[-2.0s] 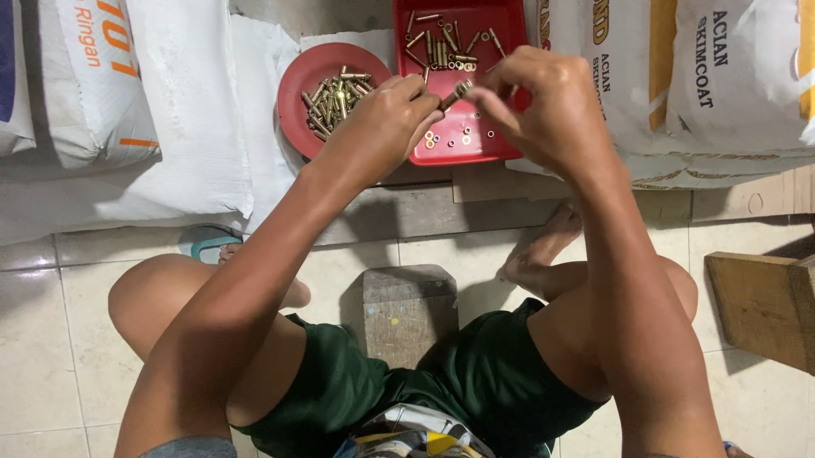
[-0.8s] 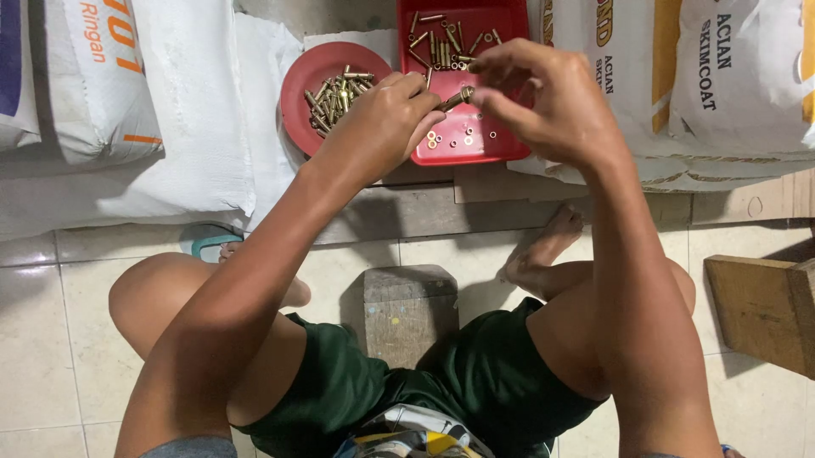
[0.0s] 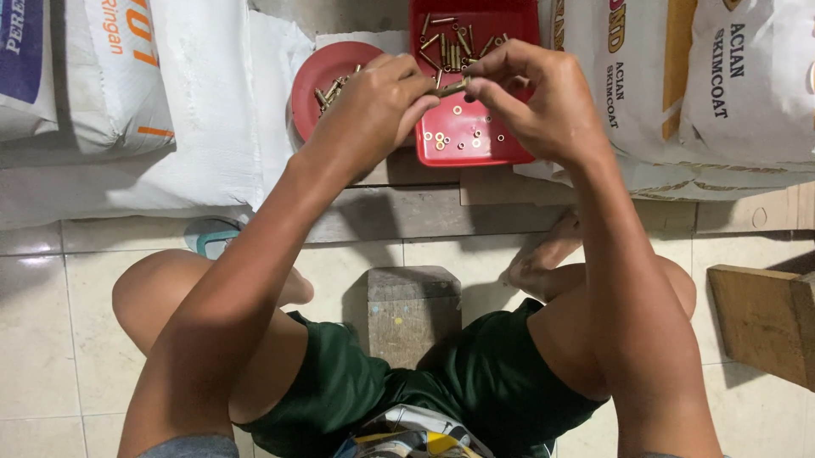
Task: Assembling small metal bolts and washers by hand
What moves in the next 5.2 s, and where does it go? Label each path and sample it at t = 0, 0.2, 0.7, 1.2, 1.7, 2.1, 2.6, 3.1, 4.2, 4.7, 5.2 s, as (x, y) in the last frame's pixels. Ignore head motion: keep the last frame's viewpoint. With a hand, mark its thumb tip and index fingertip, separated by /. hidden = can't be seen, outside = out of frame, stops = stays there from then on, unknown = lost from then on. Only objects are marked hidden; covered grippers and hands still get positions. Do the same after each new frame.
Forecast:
brass anchor bolt: (452, 88) (439, 76) (429, 72) (408, 70) (371, 75) stops
brass anchor bolt: hidden hidden hidden hidden hidden hidden hidden hidden (535, 17) (507, 48) (482, 75)
left hand: (430, 99)/(431, 86) (419, 87)/(416, 77) (404, 85)/(402, 73) (385, 75)/(381, 69) (347, 84)/(342, 65) (342, 78)/(333, 46) (437, 100)/(433, 98) (441, 109)/(448, 85) (466, 84)/(470, 64) (474, 75)/(478, 77) (469, 91)/(473, 87)
right hand: (474, 88)/(475, 81) (462, 71)/(469, 78) (451, 75)/(451, 62) (429, 83)/(420, 59) (388, 86)/(386, 63) (470, 42)/(474, 16) (492, 99)/(486, 86) (467, 95)/(461, 80) (539, 19)/outside (493, 81)/(491, 78) (495, 56)/(499, 62)

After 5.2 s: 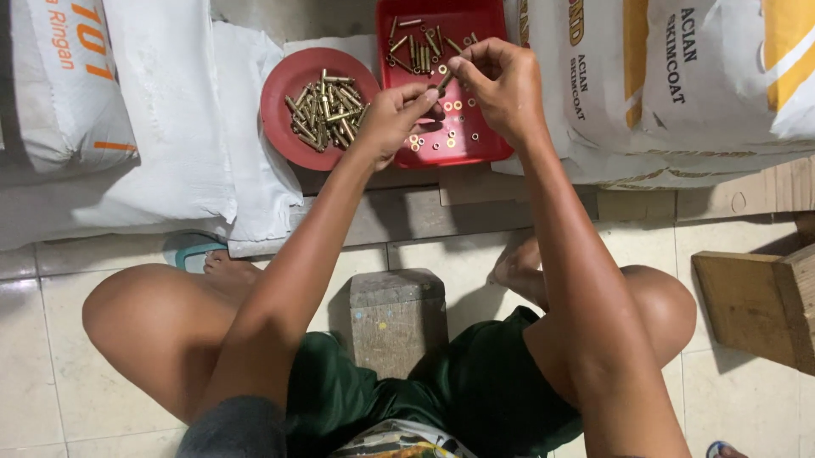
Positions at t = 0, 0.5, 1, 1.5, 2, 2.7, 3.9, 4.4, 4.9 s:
brass anchor bolt: (444, 81) (426, 96) (415, 107) (415, 113) (425, 113) (428, 115) (420, 96) (427, 96) (429, 119)
left hand: (434, 97)/(440, 93) (425, 114)/(424, 107) (414, 125)/(412, 118) (414, 129)/(413, 123) (421, 124)/(424, 110) (420, 125)/(425, 111) (421, 107)/(419, 94) (413, 117)/(416, 113) (414, 138)/(419, 127)
right hand: (453, 63)/(458, 68) (455, 62)/(448, 75) (422, 151)/(429, 142) (426, 140)/(427, 138) (441, 101)/(439, 94) (436, 99)/(438, 92) (443, 110)/(440, 99) (477, 75)/(480, 59) (455, 117)/(450, 99)

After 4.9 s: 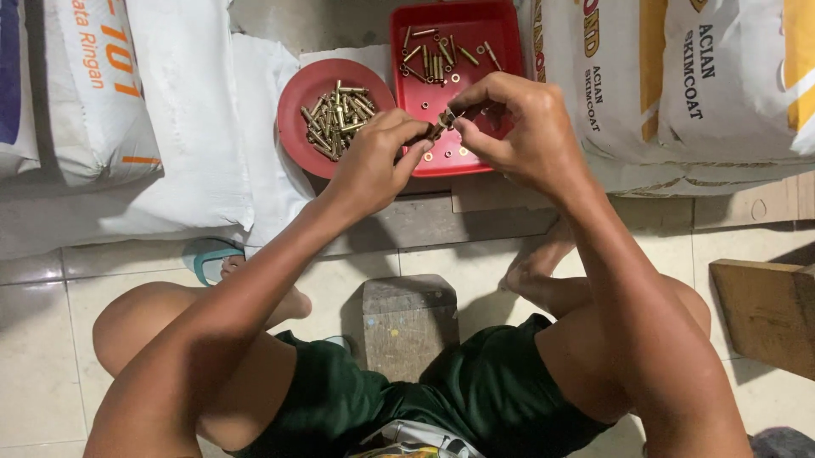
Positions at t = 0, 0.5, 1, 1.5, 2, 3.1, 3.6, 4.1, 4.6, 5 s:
brass anchor bolt: (438, 127) (440, 128) (443, 122) (442, 123) (440, 121) (435, 119) (433, 118) (380, 109) (348, 119) hidden
left hand: (423, 145)/(428, 134) (422, 143)/(430, 133) (427, 140)/(435, 126) (424, 140)/(431, 126) (422, 138)/(429, 125) (418, 135)/(423, 123) (414, 132)/(419, 119) (360, 119)/(367, 118) (332, 124)/(337, 115) (351, 128)/(340, 100)
right hand: (464, 125)/(459, 108) (462, 129)/(455, 110) (469, 120)/(459, 85) (466, 116)/(466, 103) (469, 100)/(471, 96) (457, 122)/(452, 93) (454, 120)/(451, 102) (401, 114)/(394, 100) (366, 117)/(359, 114) (440, 83)/(439, 67)

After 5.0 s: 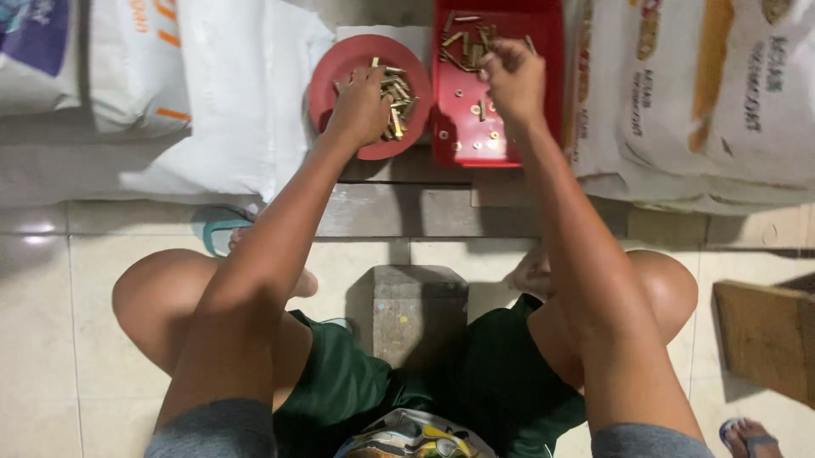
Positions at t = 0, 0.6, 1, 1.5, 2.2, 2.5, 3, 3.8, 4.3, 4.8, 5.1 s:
brass anchor bolt: hidden hidden hidden hidden (505, 109) (496, 106) (492, 43) (514, 61) (512, 79) (501, 85) (482, 93)
left hand: (388, 98)/(380, 69) (481, 138)/(488, 116) (465, 140)/(471, 126) (465, 137)/(467, 129) (458, 132)/(464, 125) (487, 109)/(487, 112) (478, 27)/(491, 42) (506, 86)/(521, 86) (501, 96)/(505, 96) (482, 102)/(485, 101) (469, 109)/(479, 92)
right hand: (487, 62)/(487, 45) (536, 120)/(534, 78) (518, 117)/(508, 98) (516, 96)/(506, 92) (498, 121)/(501, 117) (499, 112)/(500, 101) (501, 72)/(505, 38) (522, 98)/(532, 23) (517, 111)/(518, 45) (521, 66)/(516, 66) (507, 112)/(504, 99)

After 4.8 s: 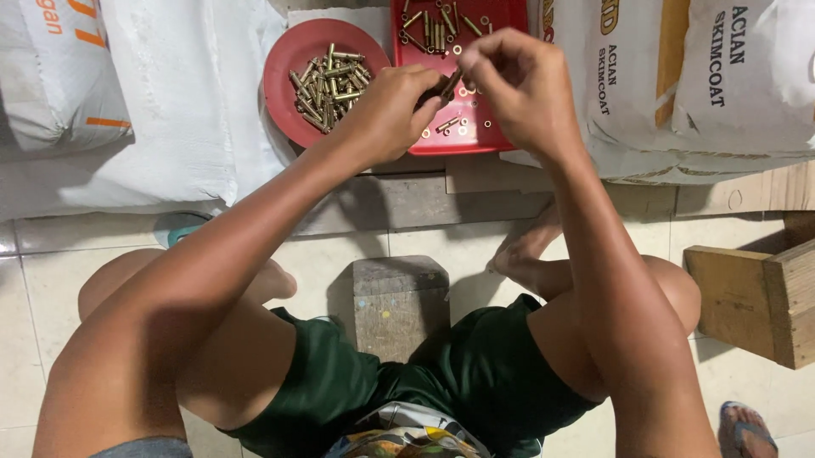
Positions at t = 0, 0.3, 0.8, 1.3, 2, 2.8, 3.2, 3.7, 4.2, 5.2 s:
brass anchor bolt: (451, 85) (434, 92) (428, 97) (439, 64) (455, 74) (456, 82) (459, 84) stops
left hand: (434, 102)/(437, 101) (422, 110)/(431, 91) (412, 114)/(416, 106) (421, 86)/(432, 64) (431, 94)/(443, 78) (432, 98)/(445, 83) (435, 99)/(450, 81) (442, 100)/(457, 80) (441, 96)/(456, 79) (437, 98)/(450, 81)
right hand: (468, 64)/(462, 65) (468, 106)/(463, 93) (456, 133)/(456, 125) (468, 19)/outside (475, 82)/(469, 54) (473, 85)/(473, 58) (478, 87)/(487, 69) (480, 79)/(492, 71) (482, 83)/(485, 62) (488, 67)/(491, 61)

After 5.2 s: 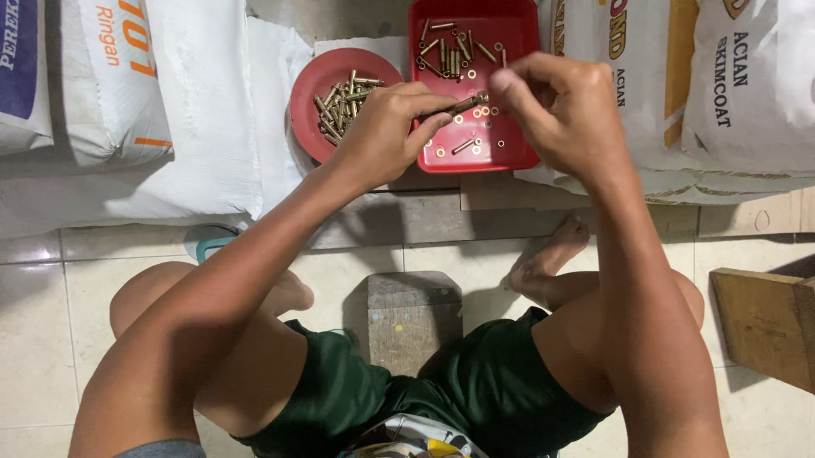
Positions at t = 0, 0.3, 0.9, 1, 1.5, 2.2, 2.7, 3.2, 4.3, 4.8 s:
brass anchor bolt: (467, 103) (467, 103) (458, 102) (457, 102) (441, 107) (391, 92) (360, 107) (364, 124) (387, 76) (442, 101)
left hand: (442, 118)/(454, 103) (442, 117)/(455, 103) (436, 115)/(446, 102) (433, 115)/(446, 102) (423, 118)/(435, 105) (371, 109)/(382, 94) (343, 117)/(353, 108) (355, 131)/(355, 120) (379, 85)/(380, 74) (424, 106)/(426, 100)
right hand: (490, 89)/(493, 84) (493, 78)/(501, 97) (486, 68)/(494, 95) (479, 100)/(479, 68) (458, 104)/(466, 96) (407, 101)/(398, 84) (369, 99)/(378, 122) (376, 126)/(373, 123) (404, 78)/(402, 64) (460, 114)/(451, 89)

